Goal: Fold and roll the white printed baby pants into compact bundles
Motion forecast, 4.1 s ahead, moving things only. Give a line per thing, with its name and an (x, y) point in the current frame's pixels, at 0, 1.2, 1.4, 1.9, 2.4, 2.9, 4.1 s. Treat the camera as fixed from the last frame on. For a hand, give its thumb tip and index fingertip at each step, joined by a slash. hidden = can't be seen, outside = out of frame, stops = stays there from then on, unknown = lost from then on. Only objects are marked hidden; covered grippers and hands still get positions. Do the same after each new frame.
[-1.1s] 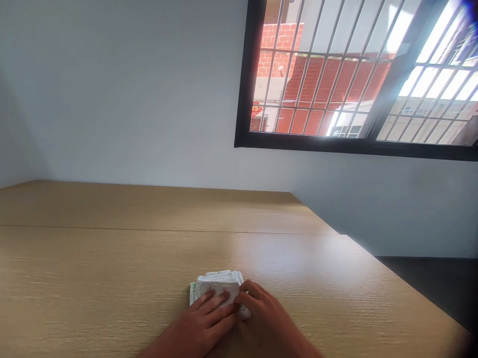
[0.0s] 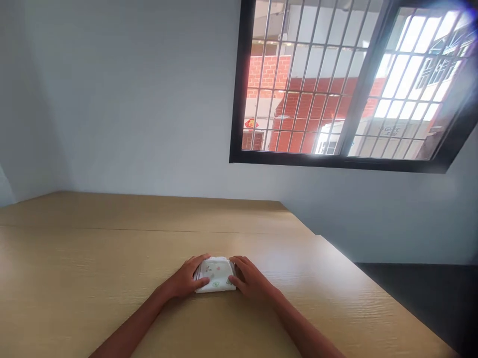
white printed baby pants: (216, 274) hidden hidden hidden (218, 261) (224, 269) (221, 296)

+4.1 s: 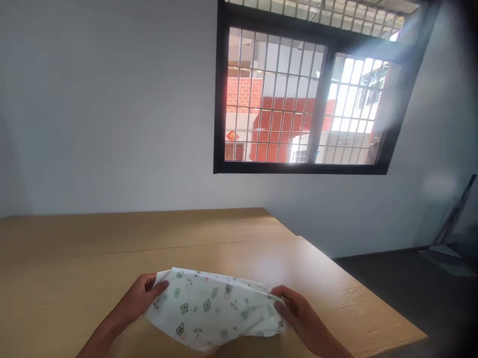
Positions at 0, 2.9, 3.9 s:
white printed baby pants: (215, 308) (198, 329) (196, 301)
right hand: (274, 302)/(271, 305) (199, 286)/(198, 287) (192, 353)/(190, 310)

